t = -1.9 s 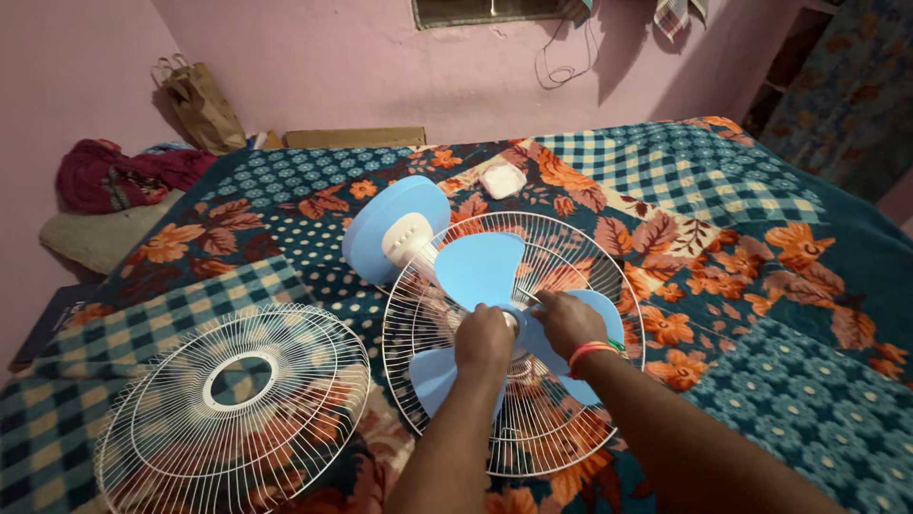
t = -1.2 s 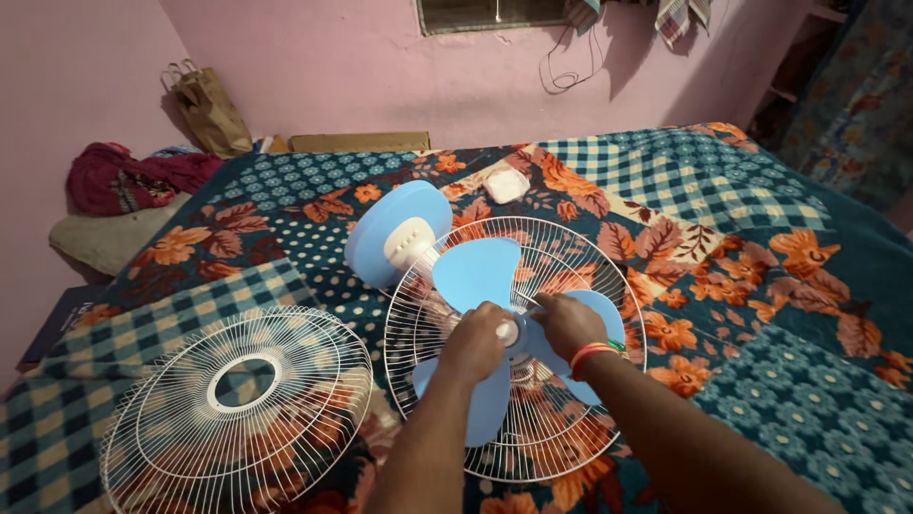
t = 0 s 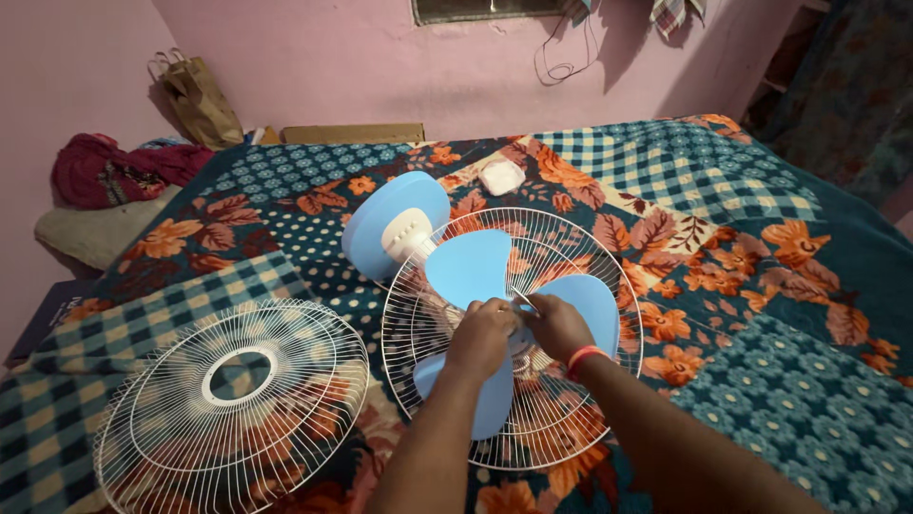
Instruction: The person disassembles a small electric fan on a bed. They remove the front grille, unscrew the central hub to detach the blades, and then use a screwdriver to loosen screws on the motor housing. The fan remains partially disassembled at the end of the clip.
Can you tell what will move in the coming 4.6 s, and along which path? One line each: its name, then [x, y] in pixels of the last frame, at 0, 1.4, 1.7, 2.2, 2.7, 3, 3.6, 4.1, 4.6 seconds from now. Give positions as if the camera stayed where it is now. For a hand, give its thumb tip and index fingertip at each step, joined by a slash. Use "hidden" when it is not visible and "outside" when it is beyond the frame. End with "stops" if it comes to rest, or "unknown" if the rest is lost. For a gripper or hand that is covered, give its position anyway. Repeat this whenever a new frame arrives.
blue three-blade fan propeller: [519, 334] [521, 335] [517, 334] [518, 333] [520, 333] [503, 327] [491, 325] stops
small white round hub cap: [512, 323] hidden [500, 321] [505, 327] [507, 324] [471, 318] [369, 408] [363, 444] [360, 437]
green-handled screwdriver: [526, 301] [517, 303] [516, 301] [516, 300] [517, 301] [518, 301] [483, 309] [424, 375] [536, 312]
left hand: [508, 324]/[519, 304] [517, 330]/[514, 309] [509, 328]/[494, 316] [507, 334]/[504, 311] [513, 335]/[506, 311] [474, 313]/[468, 301] [378, 405]/[370, 391] [353, 429]/[348, 427] [460, 357]/[449, 351]
right hand: [523, 313]/[521, 301] [518, 311]/[517, 306] [517, 314]/[514, 304] [517, 313]/[514, 303] [516, 314]/[515, 302] [516, 312]/[514, 303] [475, 325]/[480, 310] [425, 391]/[422, 391] [512, 326]/[520, 324]

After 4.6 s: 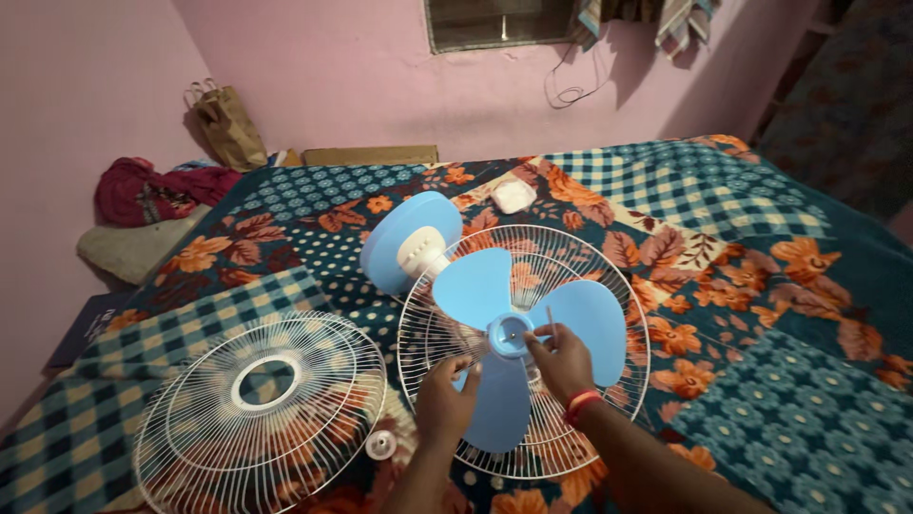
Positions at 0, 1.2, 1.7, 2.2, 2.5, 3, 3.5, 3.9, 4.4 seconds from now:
blue three-blade fan propeller: [511, 334] [511, 339] [507, 316] [452, 329] [378, 351] [300, 374] [279, 378] [290, 377] [338, 387]
white and blue fan body with rear grille: [475, 336] [475, 336] [475, 336] [475, 336] [475, 336] [475, 336] [475, 336] [475, 336] [521, 333]
green-handled screwdriver: [552, 326] [555, 335] [550, 305] [501, 315] [439, 340] [367, 373] [354, 393] [447, 371] [554, 330]
left hand: [479, 368]/[468, 361] [504, 348]/[507, 354] [503, 332]/[503, 333] [454, 341]/[453, 346] [386, 363]/[376, 369] [314, 386]/[309, 400] [296, 391]/[285, 405] [315, 388]/[279, 399] [486, 409]/[460, 384]
right hand: [529, 338]/[536, 337] [532, 343]/[536, 356] [528, 321]/[525, 333] [477, 330]/[477, 343] [410, 350]/[415, 366] [347, 389]/[344, 389] [336, 409]/[337, 399] [426, 383]/[429, 383] [531, 349]/[539, 335]

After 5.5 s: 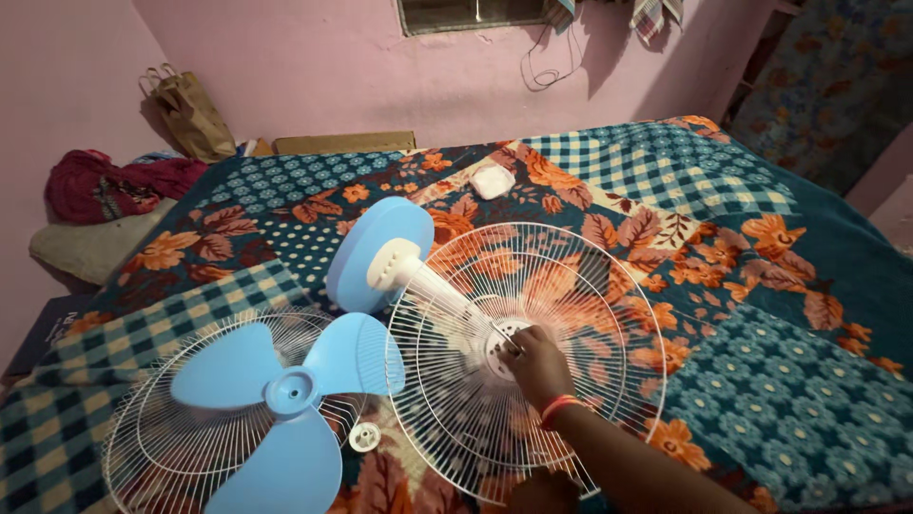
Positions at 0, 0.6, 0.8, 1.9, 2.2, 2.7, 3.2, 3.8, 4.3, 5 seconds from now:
white and blue fan body with rear grille: [506, 347] [515, 348] [512, 348] [510, 343] [512, 343] [517, 331] [514, 278] [483, 264] [500, 282] [497, 295]
green-handled screwdriver: [509, 338] [521, 342] [522, 338] [602, 247] [603, 237] [599, 218] [589, 177] [527, 331] [574, 365] [578, 367]
left hand: [564, 494]/[566, 483] [576, 496]/[577, 492] [581, 486]/[567, 480] [454, 400]/[392, 390] [459, 398]/[393, 392] [468, 388]/[402, 379] [449, 339]/[417, 337] [349, 322]/[412, 300] [396, 328]/[415, 305] [432, 390]/[446, 384]
right hand: [502, 353]/[508, 346] [515, 351]/[519, 346] [512, 357]/[519, 348] [570, 257]/[597, 244] [582, 263]/[607, 267] [585, 227]/[602, 240] [576, 179]/[594, 184] [509, 298]/[512, 296] [512, 411]/[514, 400] [544, 442]/[545, 411]

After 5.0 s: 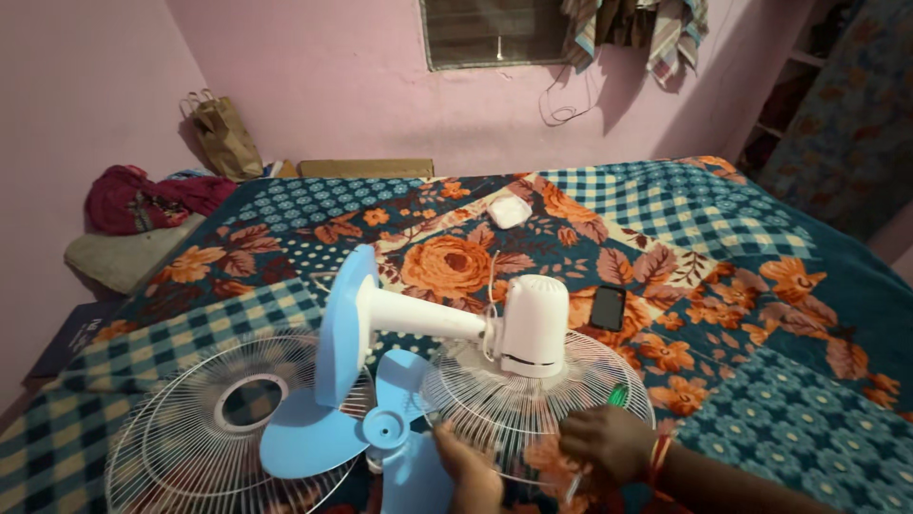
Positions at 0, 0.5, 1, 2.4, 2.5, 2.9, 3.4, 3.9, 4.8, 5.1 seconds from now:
white and blue fan body with rear grille: [525, 328] [560, 354] [560, 369] [552, 365] [556, 359] [553, 358] [568, 368] [555, 376] [538, 384] [544, 378]
green-handled screwdriver: [611, 408] [531, 400] [592, 399] [619, 372] [621, 369] [625, 376] [631, 374] [637, 372] [570, 457] [586, 449]
left hand: [455, 422]/[469, 416] [492, 444]/[506, 457] [514, 461]/[523, 489] [537, 470]/[479, 497] [537, 473]/[479, 497] [494, 432]/[449, 444] [489, 358]/[453, 358] [506, 344]/[479, 303] [485, 369]/[478, 378] [588, 407]/[515, 367]
right hand: [574, 486]/[575, 452] [523, 407]/[532, 400] [550, 340]/[553, 354] [583, 293]/[586, 334] [583, 293]/[583, 330] [594, 292]/[598, 330] [626, 312]/[627, 365] [625, 347]/[608, 395] [580, 367]/[560, 385] [577, 352]/[551, 373]

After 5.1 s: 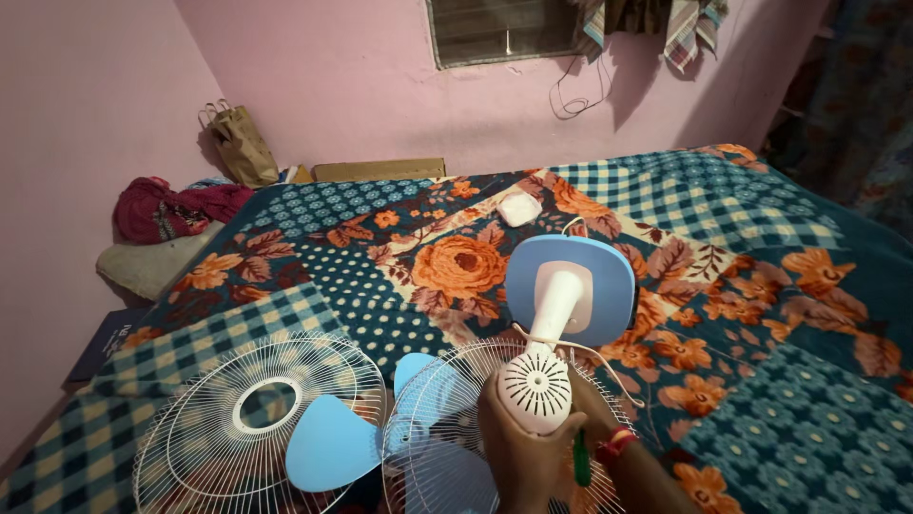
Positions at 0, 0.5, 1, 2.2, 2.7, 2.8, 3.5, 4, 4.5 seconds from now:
white and blue fan body with rear grille: [536, 383] [533, 346] [464, 357] [451, 368] [452, 363] [452, 363] [460, 365] [460, 364] [466, 355]
green-handled screwdriver: [581, 454] [566, 428] [527, 444] [521, 401] [522, 399] [519, 398] [523, 390] [522, 390] [526, 420]
left hand: [578, 413]/[506, 372] [550, 390]/[495, 317] [455, 369]/[434, 302] [518, 443]/[513, 418] [531, 460]/[510, 442] [508, 445]/[486, 426] [448, 363]/[444, 320] [446, 363]/[443, 320] [482, 374]/[454, 332]
right hand: [572, 356]/[546, 376] [586, 333]/[554, 364] [530, 361]/[506, 369] [521, 412]/[509, 417] [525, 416]/[520, 389] [526, 416]/[520, 388] [534, 402]/[529, 403] [529, 397]/[529, 404] [509, 401]/[503, 388]

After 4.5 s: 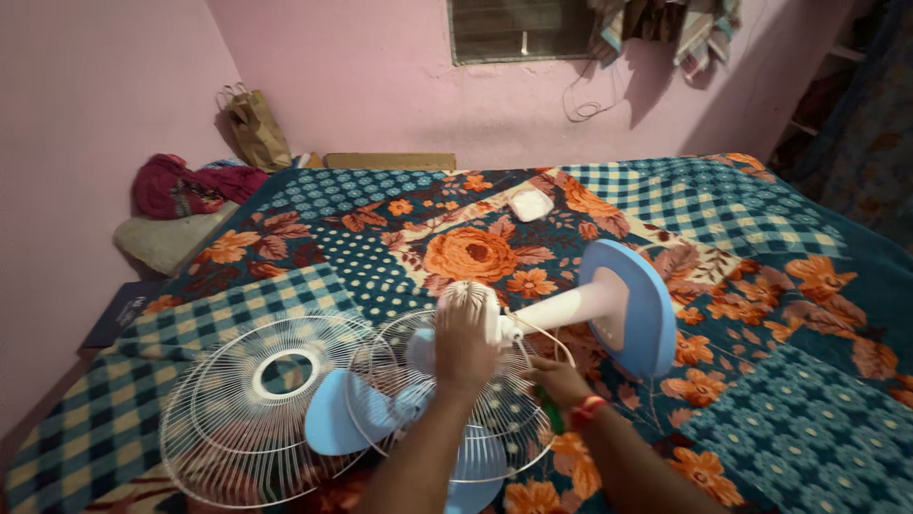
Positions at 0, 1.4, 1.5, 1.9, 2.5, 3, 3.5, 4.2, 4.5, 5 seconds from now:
green-handled screwdriver: [539, 391] [541, 374] [542, 368] [543, 368] [534, 370] [538, 362] [543, 356] [537, 373] [547, 364] [548, 355]
left hand: [505, 342]/[480, 303] [483, 328]/[482, 290] [482, 327]/[483, 289] [480, 327]/[481, 290] [480, 329]/[481, 292] [483, 328]/[482, 290] [482, 328]/[481, 292] [483, 329]/[480, 291] [490, 333]/[481, 290] [501, 337]/[482, 296]
right hand: [524, 373]/[518, 361] [549, 372]/[539, 394] [550, 368]/[540, 395] [548, 373]/[558, 394] [542, 370]/[530, 381] [544, 365]/[539, 389] [546, 367]/[558, 379] [539, 373]/[523, 380] [555, 361]/[553, 388] [554, 367]/[562, 375]

